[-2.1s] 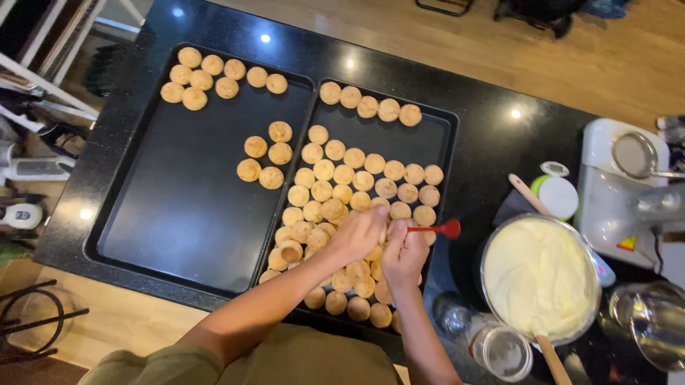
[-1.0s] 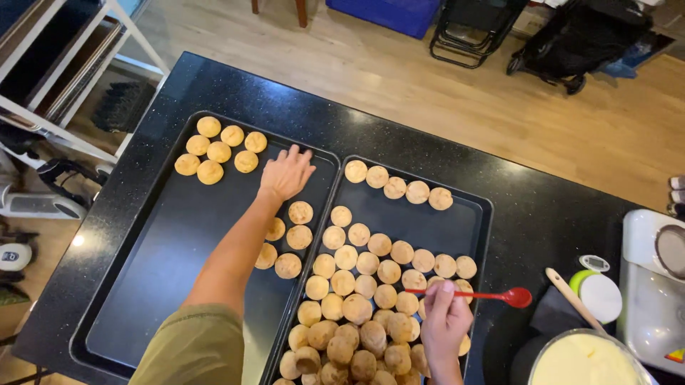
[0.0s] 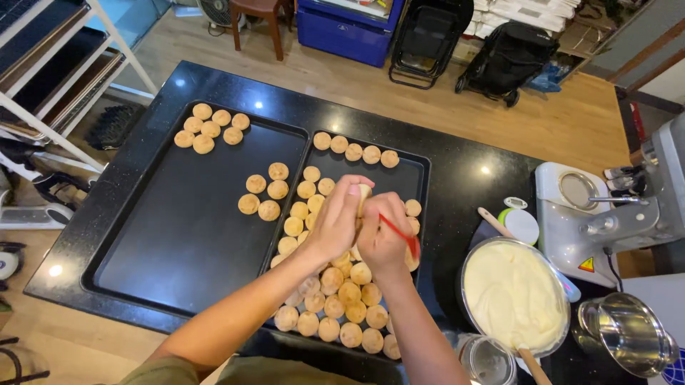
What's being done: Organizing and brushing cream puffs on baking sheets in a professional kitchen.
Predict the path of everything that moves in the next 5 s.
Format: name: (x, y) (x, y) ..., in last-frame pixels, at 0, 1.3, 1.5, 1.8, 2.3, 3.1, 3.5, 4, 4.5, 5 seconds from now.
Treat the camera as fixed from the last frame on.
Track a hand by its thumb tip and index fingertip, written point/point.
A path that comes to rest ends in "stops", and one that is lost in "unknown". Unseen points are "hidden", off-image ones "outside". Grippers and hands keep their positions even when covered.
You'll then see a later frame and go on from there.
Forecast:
red long-handled spoon: (398, 232) (375, 228) (386, 204) (409, 216) (409, 191) (391, 189) (439, 249) (421, 247) (418, 226) (391, 241)
golden cream puff: (241, 122) (241, 122) (241, 122) (241, 122) (248, 91) (334, 188) (348, 222) (357, 240) (361, 234) (356, 232)
golden cream puff: (232, 136) (232, 136) (232, 136) (232, 136) (260, 160) (326, 217) (341, 257) (353, 277) (352, 264) (348, 261)
golden cream puff: (363, 196) (333, 195) (339, 200) hidden hidden hidden hidden hidden hidden hidden
left hand: (351, 186)/(369, 186) (315, 184)/(336, 187) (327, 187)/(344, 193) (342, 209)/(334, 194) (258, 104)/(239, 79) (317, 169)/(342, 176) (333, 201)/(360, 210) (343, 216)/(370, 224) (350, 212)/(372, 223) (345, 214)/(363, 221)
right hand: (368, 203)/(364, 210) (353, 213)/(342, 225) (356, 210)/(345, 224) (386, 207)/(371, 219) (387, 186)/(374, 200) (368, 175)/(356, 189) (387, 224)/(376, 233) (388, 235)/(376, 244) (387, 224)/(372, 236) (368, 228)/(364, 231)

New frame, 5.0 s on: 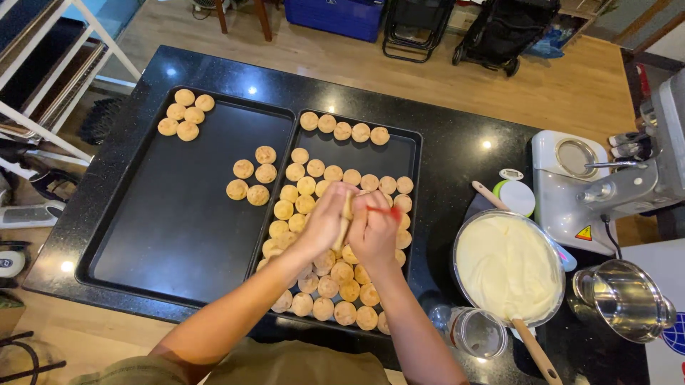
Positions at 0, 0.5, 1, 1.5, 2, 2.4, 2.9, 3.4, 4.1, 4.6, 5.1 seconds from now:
red long-handled spoon: (383, 212) (391, 211) (379, 204) (373, 193) (404, 220) (424, 204) (415, 183) (398, 146) (432, 195) (429, 196) (394, 248)
golden cream puff: (194, 115) (194, 115) (194, 115) (194, 115) (194, 115) (194, 115) (237, 120) (282, 124) (367, 259) (378, 276) (335, 282)
golden cream puff: (204, 103) (204, 103) (204, 103) (204, 103) (204, 103) (204, 103) (221, 72) (287, 109) (370, 215) (376, 232) (335, 238)
golden cream puff: (348, 204) (335, 183) (335, 177) (338, 182) hidden hidden hidden hidden hidden hidden hidden
golden cream puff: (340, 234) (330, 216) (327, 213) (331, 217) hidden hidden hidden hidden hidden hidden hidden
left hand: (337, 187)/(356, 194) (322, 173)/(345, 178) (322, 172)/(347, 176) (328, 175)/(349, 181) (330, 204)/(336, 205) (307, 176)/(300, 171) (243, 93)/(219, 75) (285, 118)/(309, 125) (346, 181)/(372, 189) (354, 194)/(375, 203) (318, 202)/(345, 204)
right hand: (359, 199)/(355, 203) (373, 205)/(361, 216) (357, 199)/(347, 212) (348, 198)/(342, 213) (379, 216)/(366, 230) (402, 198)/(387, 214) (396, 183)/(383, 195) (371, 146)/(361, 165) (397, 191)/(379, 206) (394, 202)/(383, 216) (355, 242)/(348, 252)

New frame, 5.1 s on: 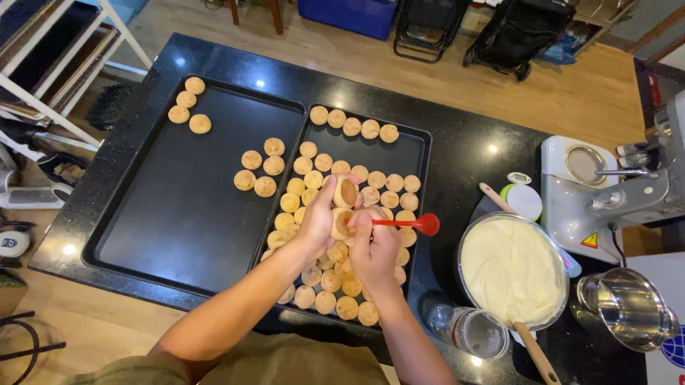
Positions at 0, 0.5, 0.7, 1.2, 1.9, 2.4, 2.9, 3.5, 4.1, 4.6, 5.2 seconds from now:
red long-handled spoon: (398, 224) (413, 223) (452, 232) (440, 211) (415, 172) (396, 145) (394, 192) (379, 174) (382, 196) (390, 189) (368, 197)
golden cream puff: (186, 99) (186, 99) (186, 99) (186, 99) (238, 114) (297, 130) (329, 164) (332, 165) (329, 165) (335, 174) (331, 179)
golden cream puff: (179, 114) (179, 114) (179, 114) (179, 114) (232, 139) (291, 165) (317, 202) (327, 200) (318, 196) (324, 204) (325, 206)
golden cream puff: (200, 124) (200, 124) (200, 124) (200, 124) (258, 118) (233, 102) stops
golden cream puff: (342, 224) (346, 199) hidden hidden hidden hidden hidden hidden hidden hidden hidden
golden cream puff: (346, 192) (349, 173) hidden hidden hidden hidden hidden hidden hidden hidden hidden
left hand: (330, 176)/(355, 181) (346, 169)/(359, 176) (361, 180)/(360, 175) (252, 81)/(230, 69) (250, 97)/(237, 86) (284, 122)/(308, 124) (314, 149)/(346, 153) (327, 151)/(353, 156) (312, 154)/(341, 157) (320, 163)/(347, 169) (322, 166)/(340, 171)
right hand: (362, 214)/(354, 224) (394, 210)/(379, 217) (438, 216)/(416, 220) (424, 197)/(407, 209) (392, 167)/(378, 179) (360, 134)/(348, 153) (354, 165)/(345, 176) (349, 156)/(345, 168) (344, 184)/(332, 201) (359, 191)/(342, 207) (342, 192)/(337, 205)

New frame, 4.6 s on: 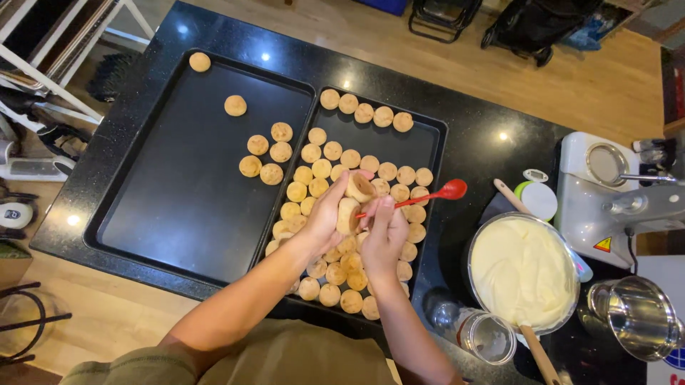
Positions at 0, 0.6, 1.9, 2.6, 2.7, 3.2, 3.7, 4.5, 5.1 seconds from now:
red long-handled spoon: (417, 200) (394, 208) (449, 214) (439, 195) (438, 194) (385, 175) (386, 225) (421, 221) (444, 216)
golden cream puff: (199, 62) (199, 62) (199, 62) (240, 112) (247, 120) (283, 164) (314, 226) (352, 213) hidden
left hand: (342, 173)/(370, 177) (344, 174)/(361, 178) (310, 128)/(296, 118) (257, 109)/(244, 96) (272, 126)/(252, 103) (268, 144)/(293, 159) (312, 193)/(330, 207) (355, 199)/(361, 211) (291, 184)/(281, 173)
right hand: (385, 202)/(367, 219) (367, 204)/(361, 216) (432, 202)/(413, 212) (422, 189)/(404, 199) (420, 189)/(402, 200) (359, 169)/(346, 186) (340, 217)/(330, 226) (396, 211)/(380, 223) (422, 207)/(408, 220)

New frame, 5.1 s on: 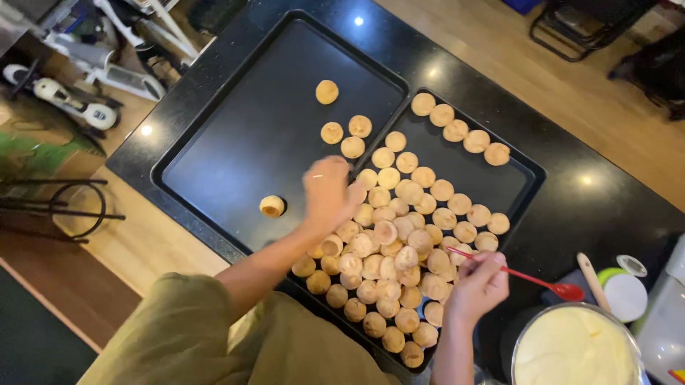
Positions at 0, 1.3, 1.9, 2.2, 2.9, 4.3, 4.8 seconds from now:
red long-handled spoon: (522, 275) (504, 241) (521, 259) (515, 272) (485, 270) (595, 311) (598, 306)
golden cream puff: (360, 126) (360, 126) (360, 126) (360, 126) (360, 126) (360, 126) (397, 142)
golden cream puff: (352, 148) (352, 148) (352, 148) (352, 148) (352, 148) (352, 148) (368, 168)
golden cream puff: (272, 206) hidden (420, 274) (440, 294) (441, 267) hidden (554, 180)
golden cream puff: hidden hidden (427, 220) (447, 237) (450, 223) (567, 197) (577, 188)
left hand: (358, 185)/(350, 170) (345, 169)/(343, 148) (409, 186)/(439, 191) (430, 203)/(461, 219) (432, 198)/(455, 205) (558, 216)/(587, 189) (391, 157)/(397, 137)
right hand: (499, 256)/(477, 264) (483, 229)/(461, 236) (490, 234)/(462, 234) (471, 239)/(453, 243) (456, 255)/(443, 261) (583, 290)/(555, 290) (582, 287)/(550, 287)

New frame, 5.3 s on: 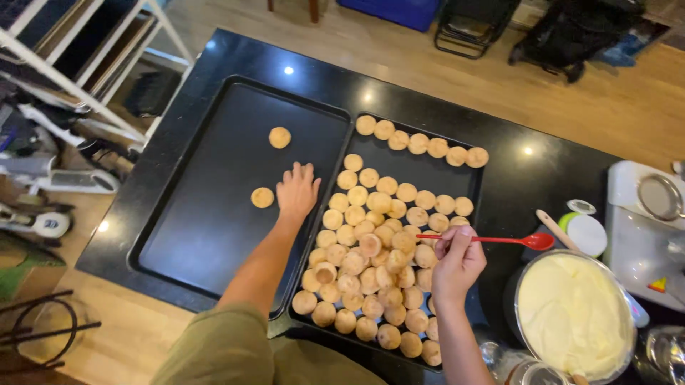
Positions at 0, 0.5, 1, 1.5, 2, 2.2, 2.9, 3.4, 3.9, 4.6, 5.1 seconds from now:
red long-handled spoon: (490, 240) (482, 255) (452, 266) (459, 263) (454, 233) (455, 257) (494, 244) (481, 260) (479, 263) (521, 293) (549, 343)
golden cream puff: (279, 137) (279, 137) (279, 137) (279, 137) (279, 137) (279, 137) (279, 137) (279, 137) (321, 176) (437, 282) (425, 283)
golden cream puff: (329, 187) (350, 208) (397, 225) (393, 213) (399, 222) (400, 205) (365, 152) (355, 166) stops
golden cream puff: (262, 198) (262, 198) (262, 198) (262, 198) (262, 198) (262, 198) (262, 198) hidden hidden (418, 303) (413, 300)
golden cream puff: (325, 217) (344, 243) (391, 262) (386, 245) (395, 253) (396, 231) (376, 169) stops
left hand: (318, 180)/(308, 165) (330, 197)/(364, 194) (387, 219)/(414, 216) (376, 206)/(404, 201) (387, 216)/(408, 212) (388, 198)/(404, 192) (370, 151)/(368, 132) (282, 193)/(263, 178) (305, 163)/(292, 161) (409, 249)/(441, 253) (398, 252)/(429, 255)
right hand: (466, 228)/(447, 240) (443, 236)/(423, 245) (426, 238)/(414, 243) (431, 256)/(420, 259) (409, 241)/(402, 254) (428, 238)/(409, 248) (470, 228)/(453, 234) (455, 244)/(437, 254) (454, 250)/(437, 256) (476, 273)/(456, 282) (508, 316)/(483, 322)

